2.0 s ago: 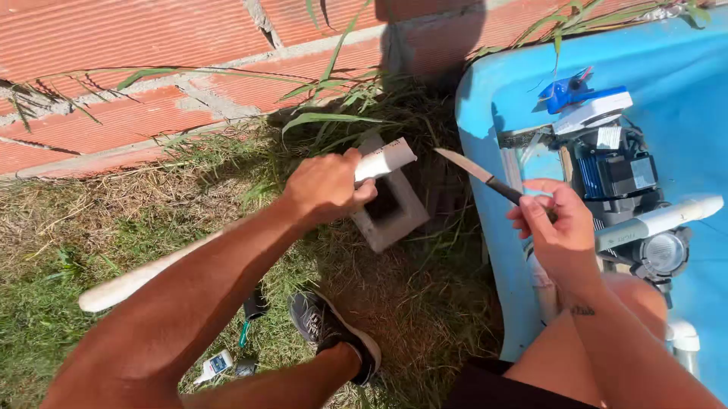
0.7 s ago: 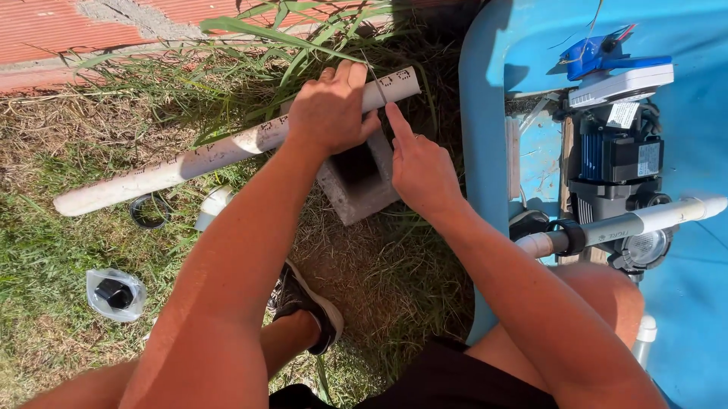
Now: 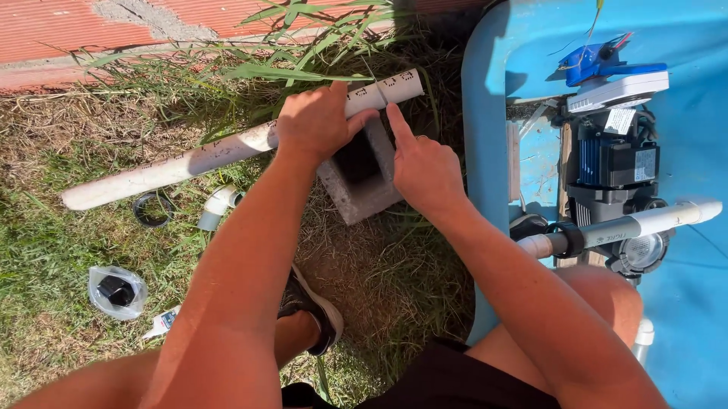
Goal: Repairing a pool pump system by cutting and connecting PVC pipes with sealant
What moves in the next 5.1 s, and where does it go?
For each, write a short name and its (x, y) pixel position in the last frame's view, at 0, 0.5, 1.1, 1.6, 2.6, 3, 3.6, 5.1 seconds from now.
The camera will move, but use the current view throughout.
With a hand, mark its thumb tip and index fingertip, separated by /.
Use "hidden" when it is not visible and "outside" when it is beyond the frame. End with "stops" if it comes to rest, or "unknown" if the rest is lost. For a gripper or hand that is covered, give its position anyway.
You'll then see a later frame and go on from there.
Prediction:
black-handled knife: (384, 98) (380, 95) (376, 80) (384, 94) (377, 90) (386, 101) (386, 99) (382, 92)
right hand: (401, 143)/(390, 106) (396, 145)/(387, 101) (388, 133)/(379, 87) (398, 142)/(387, 100) (391, 140)/(383, 96) (401, 148)/(393, 108) (406, 146)/(393, 106) (396, 124)/(386, 93)

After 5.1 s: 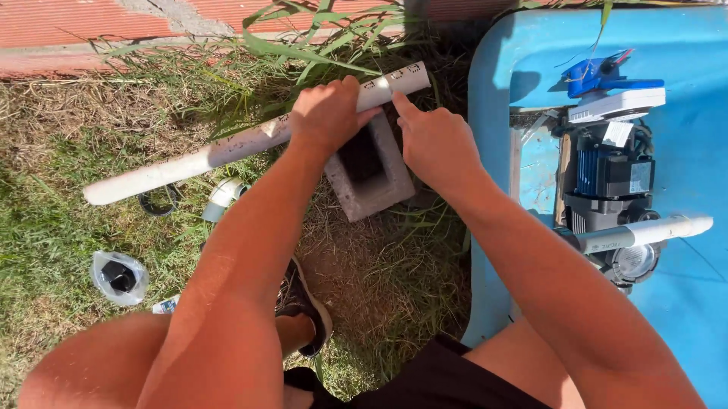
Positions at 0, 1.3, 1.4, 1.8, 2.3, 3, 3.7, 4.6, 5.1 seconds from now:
black-handled knife: (392, 91) (390, 86) (393, 96) (396, 87) (389, 78) (389, 79) (384, 70) (385, 73) (392, 89)
right hand: (404, 123)/(396, 92) (404, 129)/(394, 92) (407, 136)/(399, 104) (406, 125)/(400, 92) (406, 116)/(396, 80) (406, 116)/(396, 83) (397, 99)/(391, 74) (394, 92)/(393, 89) (413, 134)/(399, 97)

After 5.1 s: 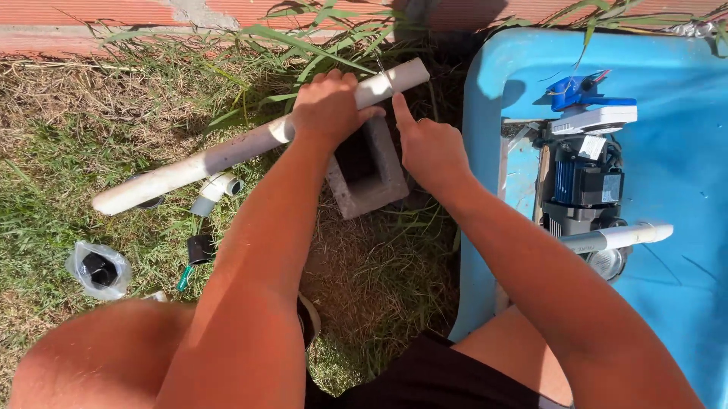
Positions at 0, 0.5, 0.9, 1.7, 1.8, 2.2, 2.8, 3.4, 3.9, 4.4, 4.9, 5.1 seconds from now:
right hand: (410, 133)/(399, 96) (403, 113)/(400, 87) (408, 112)/(400, 85) (413, 108)/(408, 100) (410, 105)/(409, 99) (412, 106)/(412, 108) (406, 116)/(415, 116) (413, 122)/(415, 124) (406, 121)/(429, 132) (396, 108)/(414, 118) (420, 131)/(419, 136) (420, 120)/(416, 129)

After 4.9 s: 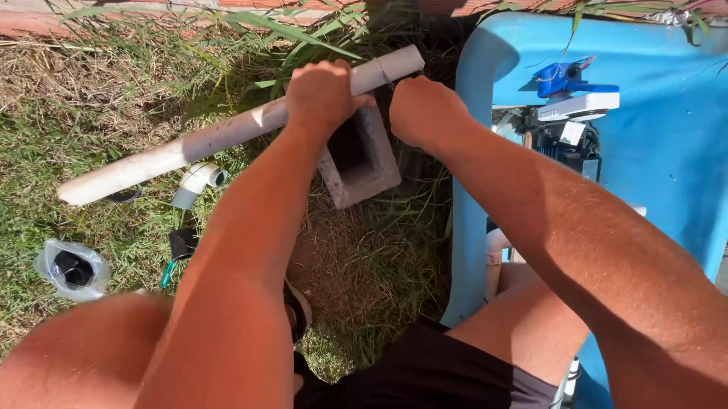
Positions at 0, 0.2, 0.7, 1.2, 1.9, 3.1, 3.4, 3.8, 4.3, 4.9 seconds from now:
long white PVC pipe: (241, 127) (241, 122) (241, 125) (239, 124) (241, 123) (240, 116) (250, 118) (250, 115) (251, 109) (265, 115)
black-handled knife: (390, 82) (388, 77) (389, 78) (382, 70) (386, 80) (384, 85) (380, 77) (380, 83) (390, 80) (387, 90)
right hand: (411, 118)/(409, 122) (409, 107)/(405, 116) (411, 109)/(409, 112) (383, 103)/(395, 112) (401, 113)/(400, 112) (411, 126)/(412, 124) (391, 107)/(392, 111) (394, 115)/(398, 110) (403, 113)/(412, 93) (401, 121)/(408, 110)

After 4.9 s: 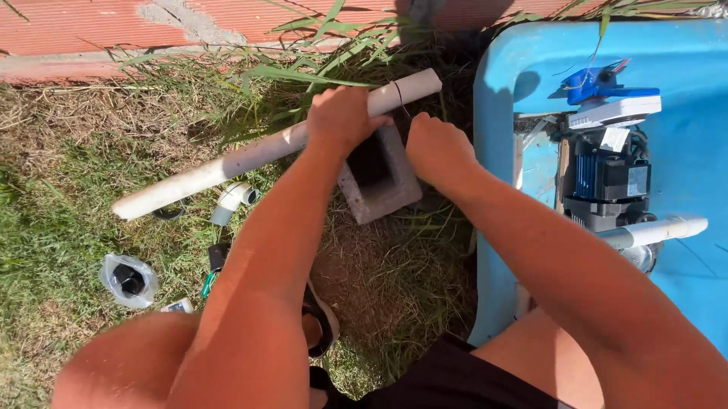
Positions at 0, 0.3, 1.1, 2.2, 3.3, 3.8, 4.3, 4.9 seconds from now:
long white PVC pipe: (278, 145) (291, 142) (276, 153) (15, 186) (55, 235) (47, 318) hidden hidden
black-handled knife: (405, 109) (402, 108) hidden (287, 203) (298, 196) (298, 196) hidden hidden
short white PVC pipe piece: hidden hidden (411, 115) (411, 115) (421, 107) (501, 242) (669, 262) outside
left hand: (382, 126)/(359, 111) (383, 123)/(360, 108) (383, 124)/(354, 109) (130, 174)/(121, 147) (126, 243)/(131, 227) (357, 227)/(323, 206) (311, 109)/(311, 91) outside/(711, 279)
right hand: (416, 140)/(423, 128) (414, 134)/(420, 139) (399, 126)/(407, 133) (291, 224)/(295, 224) (417, 123)/(436, 94) (477, 224)/(475, 191) (614, 241)/(600, 219) outside

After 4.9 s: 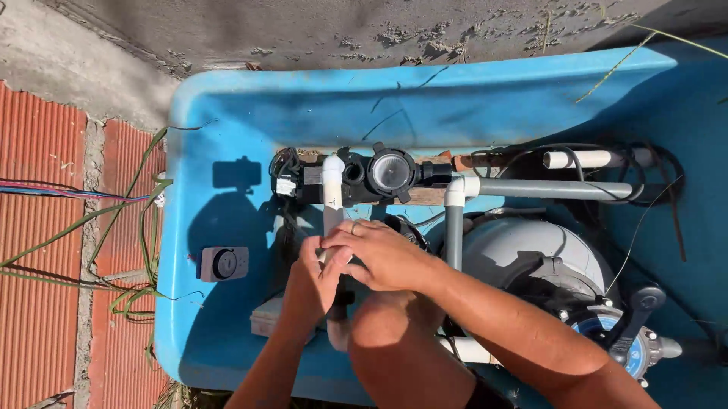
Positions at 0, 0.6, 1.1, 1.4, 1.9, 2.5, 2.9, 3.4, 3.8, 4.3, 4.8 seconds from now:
short white PVC pipe piece: (328, 257) (344, 166) (347, 163) (347, 164) (348, 166) (344, 167) (345, 166) (344, 165) (344, 165) (341, 166) (347, 164)
grey and white pipe assembly with elbow: (332, 216) (324, 242) (325, 239) (326, 239) (328, 236) (327, 237) (330, 233) (331, 234) (328, 234) (330, 231) (333, 230)
left hand: (347, 251)/(327, 245) (344, 153)/(331, 159) (346, 170)/(327, 157) (344, 171)/(324, 155) (348, 171)/(326, 157) (347, 177)/(325, 162) (348, 174)/(326, 158) (349, 190)/(331, 171) (346, 195)/(332, 176) (343, 189)/(341, 178) (309, 206)/(316, 203)
right hand: (348, 267)/(326, 250) (337, 182)/(343, 165) (342, 180)/(348, 164) (333, 176)/(332, 159) (337, 176)/(333, 158) (336, 178)/(336, 162) (334, 179)/(337, 164) (337, 178)/(334, 162) (335, 179)/(331, 164) (332, 182)/(337, 163) (358, 183)/(348, 154)

